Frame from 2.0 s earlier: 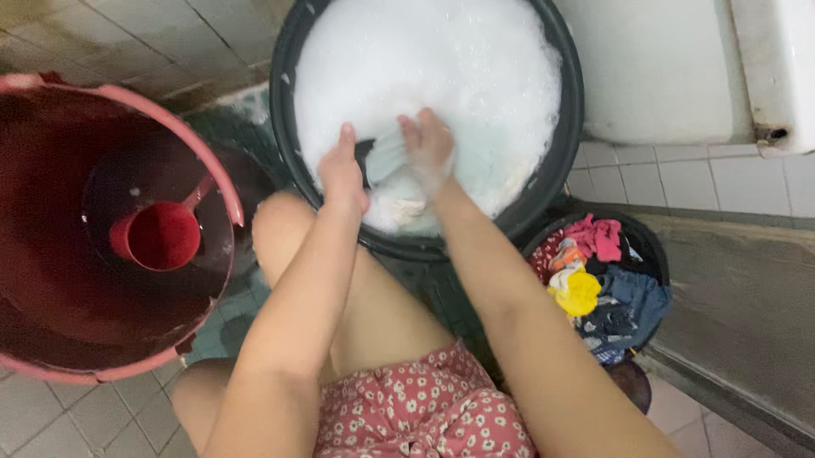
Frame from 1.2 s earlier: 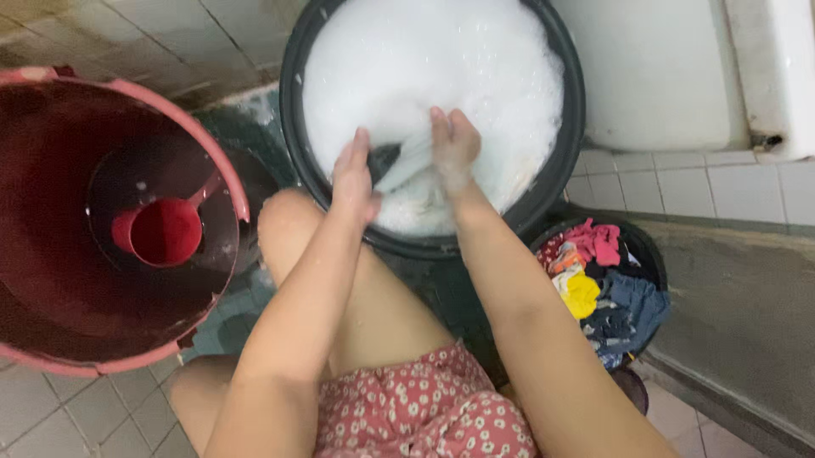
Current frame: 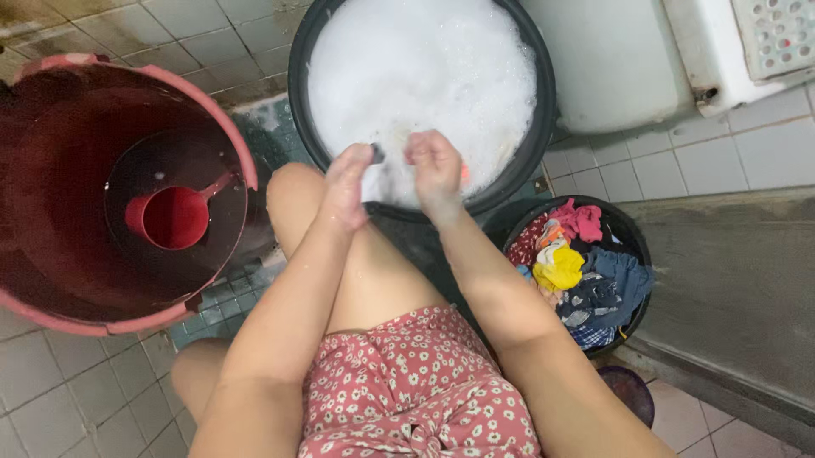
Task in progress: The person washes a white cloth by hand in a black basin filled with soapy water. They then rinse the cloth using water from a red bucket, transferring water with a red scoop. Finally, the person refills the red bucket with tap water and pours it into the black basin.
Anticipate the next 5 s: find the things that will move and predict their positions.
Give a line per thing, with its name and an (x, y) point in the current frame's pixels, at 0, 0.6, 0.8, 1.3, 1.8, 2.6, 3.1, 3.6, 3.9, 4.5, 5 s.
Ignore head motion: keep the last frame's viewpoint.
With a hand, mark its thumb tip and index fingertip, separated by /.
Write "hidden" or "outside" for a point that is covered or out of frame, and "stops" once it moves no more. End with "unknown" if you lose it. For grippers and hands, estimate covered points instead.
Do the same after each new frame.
white sock with black toe: (390, 159) (385, 149) (377, 167) (397, 178) (378, 164) (382, 176) (392, 162) (404, 157) (414, 156) (440, 187) (568, 263)
left hand: (364, 149)/(368, 148) (365, 153)/(384, 146) (373, 133)/(389, 148) (387, 210)/(373, 171) (362, 177)/(375, 158) (366, 168)/(382, 145) (374, 165)/(371, 162) (390, 184)/(380, 154) (392, 199)/(401, 177) (403, 222)/(409, 196) (404, 211)/(406, 186)
right hand: (421, 134)/(416, 147) (366, 152)/(377, 154) (381, 159)/(391, 173) (432, 153)/(410, 158) (398, 185)/(399, 152) (380, 169)/(389, 166) (396, 166)/(398, 159) (424, 151)/(416, 135) (404, 161)/(415, 130) (438, 167)/(430, 175) (546, 278)/(583, 250)

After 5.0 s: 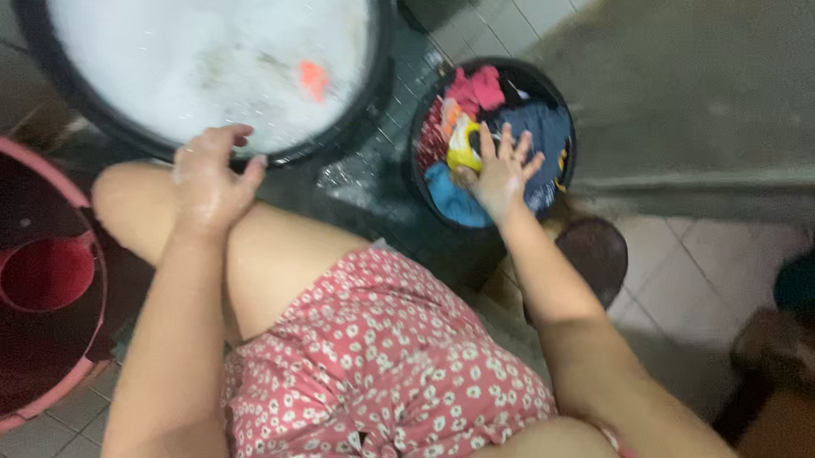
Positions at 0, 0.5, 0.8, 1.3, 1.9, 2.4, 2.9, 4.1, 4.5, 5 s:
white cloth with orange print: (302, 76) (302, 76) (235, 80) (207, 46) (239, 99) (232, 74) (274, 121) (154, 80) (155, 77) (186, 90)
left hand: (261, 159)/(247, 130) (206, 127)/(177, 101) (148, 64)/(158, 71) (212, 90)/(228, 88) (185, 66)/(186, 86) (249, 106)/(247, 95) (277, 125)/(289, 121) (165, 84)/(182, 68) (127, 90)/(128, 60) (144, 40)/(186, 45)
right hand: (459, 167)/(483, 122) (314, 5)/outside (207, 72)/(204, 60) (215, 10)/(224, 9) (211, 24)/(229, 18) outside outside (183, 100)/(179, 73) (277, 109)/(253, 58) (189, 115)/(182, 91)

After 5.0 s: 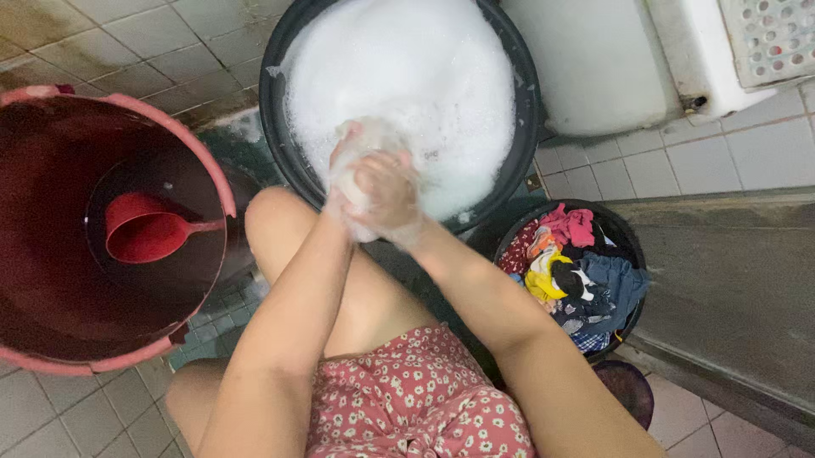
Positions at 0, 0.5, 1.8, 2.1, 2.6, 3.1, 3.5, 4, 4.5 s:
white cloth with orange print: (367, 172) (386, 159) (437, 190) (403, 178) (419, 244) (637, 321) (622, 298) (608, 276) (608, 276)
left hand: (355, 126)/(375, 133) (381, 197)/(345, 128) (405, 185)/(424, 163) (381, 143)/(389, 144) (415, 202)/(426, 208) (556, 355)/(588, 328) (476, 275)/(483, 244) (326, 166)/(274, 150) (309, 149)/(298, 147)
right hand: (359, 189)/(364, 172) (423, 165)/(421, 146) (472, 147)/(428, 140) (418, 168)/(431, 167) (428, 258)/(434, 237) (662, 307)/(729, 306) (566, 260)/(598, 234) (528, 137)/(539, 130) (524, 130)/(539, 113)

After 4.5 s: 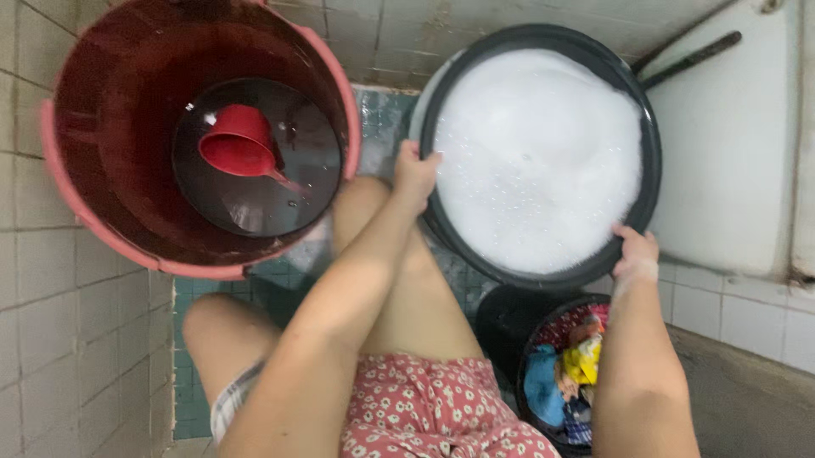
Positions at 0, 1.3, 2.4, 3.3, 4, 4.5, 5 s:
large black basin: (540, 155) (580, 115) (598, 151) (617, 186) (558, 150) (532, 134) (532, 134)
left hand: (438, 153)/(425, 146) (425, 154)/(419, 141) (451, 157)/(456, 161) (409, 139)/(417, 124) (397, 133)/(397, 113) (397, 172)/(385, 139) (243, 217)/(233, 203)
right hand: (616, 225)/(631, 217) (724, 171)/(744, 150) (718, 226)/(769, 217) (684, 257)/(716, 257) (610, 239)/(606, 229) (567, 238)/(605, 237) (379, 225)/(380, 215)

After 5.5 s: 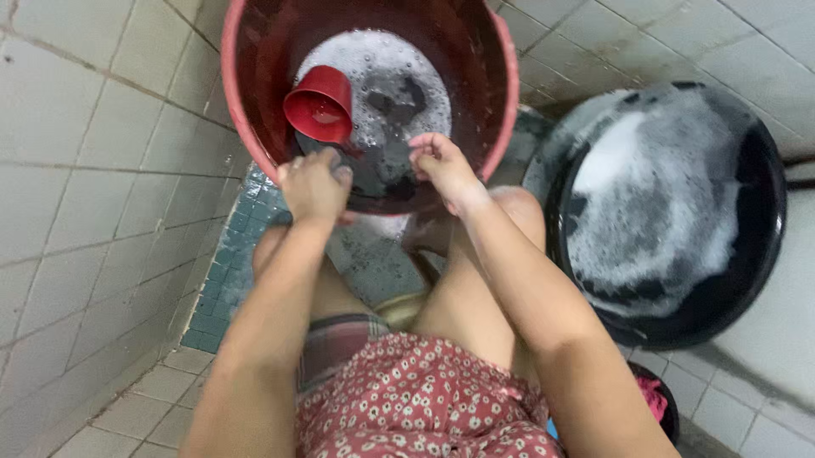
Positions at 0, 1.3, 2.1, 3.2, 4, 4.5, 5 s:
large black basin: (669, 216) (669, 216) (669, 216) (669, 216) (678, 196) (681, 188) (655, 176)
red plastic scoop: (320, 106) (377, 75) (346, 82) (569, 65) (506, 56) (520, 83) (514, 84)
left hand: (344, 169)/(335, 162) (337, 175)/(331, 166) (346, 184)/(337, 184) (546, 158)/(551, 144) (489, 158)/(486, 144) (491, 169)/(489, 159) (491, 171)/(485, 155)
right hand: (416, 160)/(412, 145) (400, 96)/(413, 114) (395, 125)/(384, 111) (560, 132)/(538, 137) (690, 301)/(716, 294) (683, 278)/(701, 288) (691, 287)/(720, 284)

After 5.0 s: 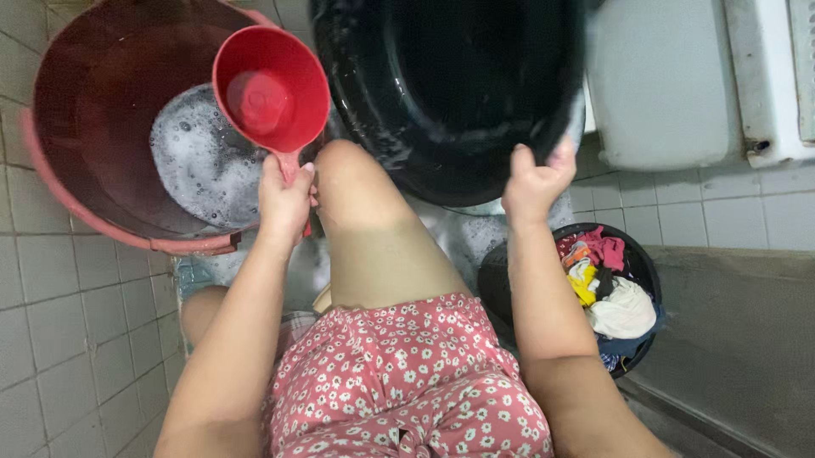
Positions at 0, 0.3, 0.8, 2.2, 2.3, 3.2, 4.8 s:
large black basin: (448, 76) (498, 79) (482, 65) (482, 65) (482, 65) (482, 65) (501, 33)
red plastic scoop: (270, 89) (243, 106) (214, 128) (170, 93) (142, 66) (482, 22) outside
left hand: (310, 167)/(299, 157) (288, 175)/(279, 162) (262, 184)/(260, 176) (203, 166)/(209, 167) (196, 157)/(194, 155) (427, 73)/(432, 70) (375, 112)/(368, 116)
right hand: (523, 147)/(538, 129) (553, 160)/(568, 143) (353, 159)/(350, 139) (271, 153)/(269, 140) (267, 150)/(266, 136) (433, 96)/(440, 79) (626, 10)/outside

